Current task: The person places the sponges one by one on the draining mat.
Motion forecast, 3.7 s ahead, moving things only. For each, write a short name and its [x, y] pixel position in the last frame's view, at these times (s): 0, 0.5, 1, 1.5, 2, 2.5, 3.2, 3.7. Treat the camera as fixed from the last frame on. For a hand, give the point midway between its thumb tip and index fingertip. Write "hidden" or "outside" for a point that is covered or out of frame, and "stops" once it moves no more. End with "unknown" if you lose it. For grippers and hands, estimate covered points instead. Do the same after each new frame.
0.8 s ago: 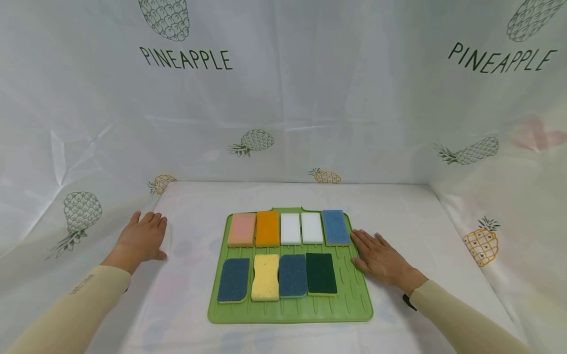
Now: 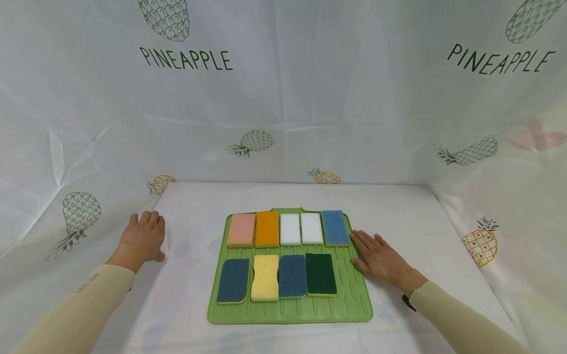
white rectangular sponge: hidden [180, 230] [182, 231] [209, 216] [259, 220] [313, 238] [352, 268] hidden
left hand: [157, 242] [174, 234] [173, 233] [202, 220] [256, 224] [311, 242] [352, 272] unknown

